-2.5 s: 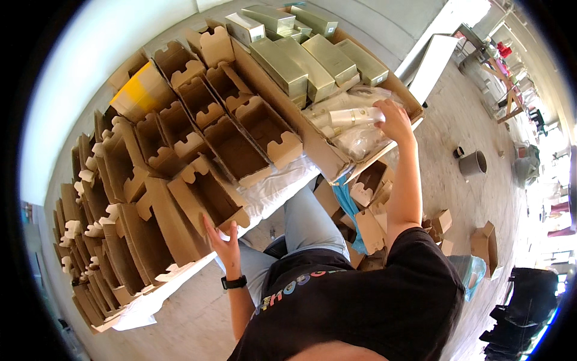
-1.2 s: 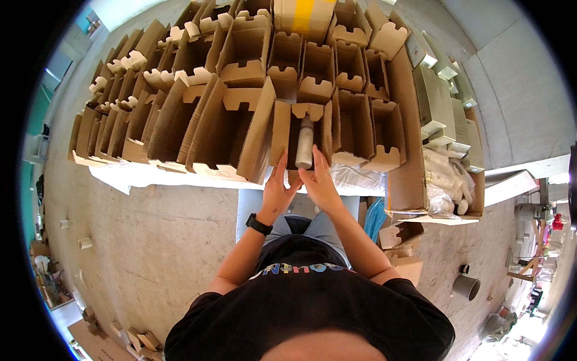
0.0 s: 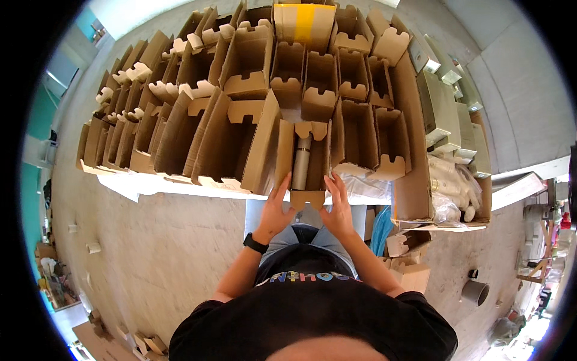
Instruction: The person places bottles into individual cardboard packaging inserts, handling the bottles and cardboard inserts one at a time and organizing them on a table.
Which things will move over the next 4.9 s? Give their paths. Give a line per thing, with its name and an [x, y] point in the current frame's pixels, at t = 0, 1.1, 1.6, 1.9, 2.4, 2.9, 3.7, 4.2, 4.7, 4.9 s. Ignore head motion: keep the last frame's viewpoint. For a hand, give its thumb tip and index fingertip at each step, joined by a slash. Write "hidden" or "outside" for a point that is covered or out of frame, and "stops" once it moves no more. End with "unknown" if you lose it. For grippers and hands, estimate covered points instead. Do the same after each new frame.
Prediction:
small brown cardboard box: [305, 161] [313, 156] [313, 156] [307, 157] [305, 154] [302, 162] [307, 165] [308, 154] [360, 139] [417, 85]
small brown cardboard box: [380, 83] [380, 83] [380, 83] [380, 83] [380, 83] [380, 83] [398, 54] [210, 101] [203, 142] [231, 147]
left hand: [291, 208]/[290, 175] [302, 190]/[290, 170] [300, 188]/[287, 169] [298, 189]/[283, 170] [290, 187]/[283, 173] [391, 102]/[389, 96] [415, 70]/[399, 48] [251, 159]/[207, 131] [226, 223]/[183, 206] [252, 230]/[211, 209]
right hand: [321, 204]/[326, 177] [320, 202]/[333, 176] [319, 202]/[334, 177] [313, 205]/[324, 178] [290, 191]/[313, 171] [285, 193]/[307, 171] [285, 194]/[308, 172] [296, 186]/[317, 162] [394, 193]/[410, 156] [421, 126]/[443, 103]

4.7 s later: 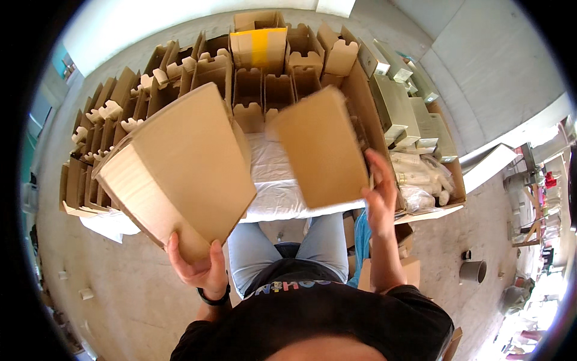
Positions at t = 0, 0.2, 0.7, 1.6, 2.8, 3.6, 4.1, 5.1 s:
small brown cardboard box: [320, 149] [366, 89] [341, 78] [336, 99] stops
small brown cardboard box: [179, 171] [204, 173] [272, 198] [277, 179] [275, 174] [268, 176] [258, 179] [260, 178]
left hand: [209, 244]/[167, 231] [233, 247]/[193, 231] [275, 249]/[261, 221] [300, 214]/[292, 190] [271, 212]/[259, 197] [268, 216]/[249, 193] [262, 214]/[245, 194] [263, 212]/[246, 194]
right hand: [360, 191]/[369, 155] [375, 125]/[393, 99] [336, 88]/[349, 72] [296, 209]/[298, 191] [307, 205]/[294, 191] [301, 209]/[291, 206] [401, 183]/[400, 173] [437, 184]/[436, 188]

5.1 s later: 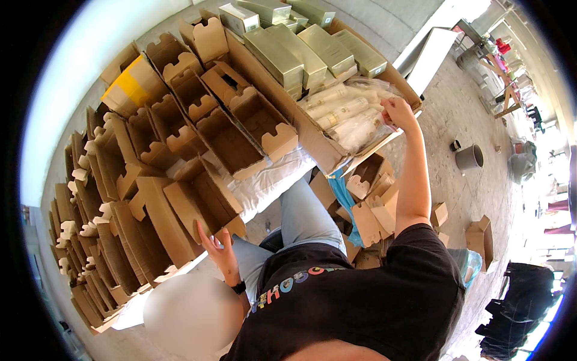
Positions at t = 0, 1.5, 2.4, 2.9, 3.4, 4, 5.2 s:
small brown cardboard box: [204, 200] [205, 201] [204, 189] [207, 194] [207, 195] [208, 196] [217, 187]
white bottle in clear plastic bag: [359, 131] [348, 109] [219, 212] [217, 192] [214, 195] [204, 200] hidden
left hand: [223, 230]/[201, 223] [225, 230]/[200, 222] [233, 227]/[203, 219] [233, 225]/[206, 218] [233, 226]/[204, 217] [233, 225]/[204, 217] [241, 233]/[204, 221]
right hand: [381, 102]/[382, 106] [363, 91]/[376, 81] [224, 201]/[215, 209] [213, 200]/[217, 180] [213, 202]/[216, 172] [208, 191]/[193, 165] [220, 205]/[209, 182]

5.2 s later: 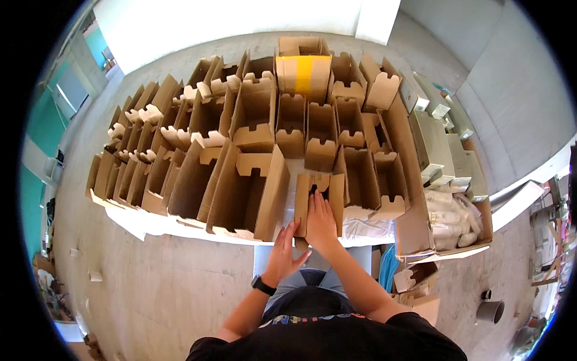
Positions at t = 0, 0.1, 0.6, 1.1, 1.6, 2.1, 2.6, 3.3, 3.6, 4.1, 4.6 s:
small brown cardboard box: [319, 204] [318, 203] [319, 206] [319, 204] [312, 203] [316, 202] [313, 204] [308, 226] [303, 258] [314, 273] [392, 245]
small brown cardboard box: [389, 184] [389, 184] [389, 184] [389, 184] [389, 184] [389, 184] [389, 180] [416, 182] [332, 172] [305, 192] [303, 194]
left hand: [308, 252]/[292, 220] [308, 251]/[293, 221] [307, 248]/[296, 222] [301, 233]/[288, 217] [300, 231]/[285, 214] [320, 238]/[316, 219] [322, 236]/[320, 220] [308, 256]/[308, 239] [294, 288]/[300, 272] [298, 299]/[311, 284] [371, 274]/[381, 257]
right hand: [307, 218]/[314, 195] [311, 225]/[317, 202] [318, 242]/[322, 227] [327, 242]/[327, 228] [316, 250]/[319, 227] [326, 253]/[320, 233] [382, 218]/[387, 198] [393, 231]/[396, 224] [323, 228]/[323, 213] [307, 236]/[302, 221] [426, 255]/[425, 247]

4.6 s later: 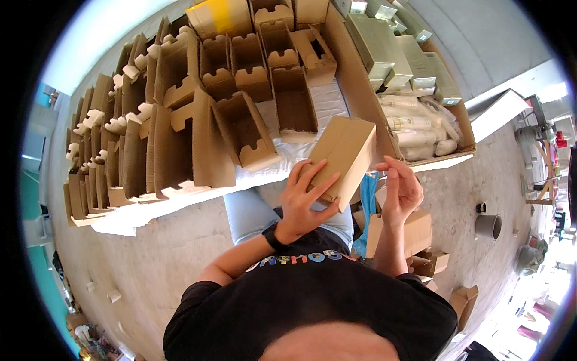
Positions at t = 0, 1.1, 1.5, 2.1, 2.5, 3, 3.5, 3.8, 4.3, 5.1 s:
small brown cardboard box: [341, 161] [342, 109] [339, 100] stops
small brown cardboard box: [245, 130] [245, 130] [245, 130] [247, 126] [249, 127] [253, 128] [256, 129] [258, 132] [249, 134] [247, 136]
left hand: [333, 199]/[338, 177] [280, 181]/[277, 164] [262, 183]/[253, 167] [262, 166]/[244, 149] [262, 162]/[238, 148] [265, 166]/[249, 153] [251, 162]/[245, 149] [249, 158]/[240, 146] [264, 169]/[236, 147] [263, 170]/[235, 148]
right hand: [390, 167]/[387, 158] [335, 146]/[330, 135] [318, 146]/[322, 133] [315, 129]/[313, 121] [298, 159]/[293, 143] [277, 166]/[270, 143] [284, 169]/[280, 144] [284, 177]/[282, 170] [287, 182]/[284, 175] [417, 150]/[410, 131]

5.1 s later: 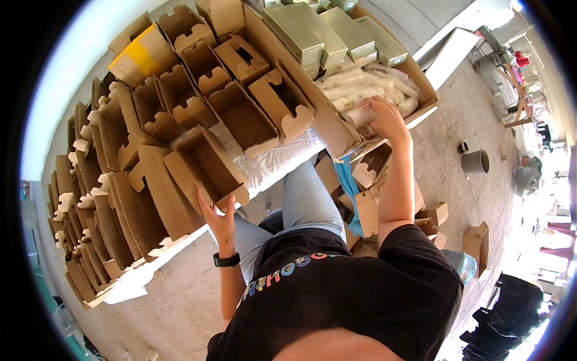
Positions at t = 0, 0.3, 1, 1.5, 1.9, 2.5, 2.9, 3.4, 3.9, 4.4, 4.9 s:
small brown cardboard box: [206, 169] [206, 169] [206, 170] [207, 169] [207, 167] [213, 165] [209, 162] [211, 161] [214, 164] [216, 166] [221, 161]
white bottle in clear plastic bag: [357, 98] [357, 98] [354, 98] [354, 97] [363, 72] [245, 169] [215, 171] [214, 167] [215, 172] stops
right hand: [378, 122]/[365, 104] [383, 103]/[373, 90] [363, 102]/[354, 87] [367, 101]/[355, 84] [381, 78]/[387, 58] [271, 178]/[253, 164] [218, 178]/[218, 162] [227, 187]/[220, 162] [229, 146]/[214, 125] [218, 144]/[197, 129] [222, 153]/[211, 141]

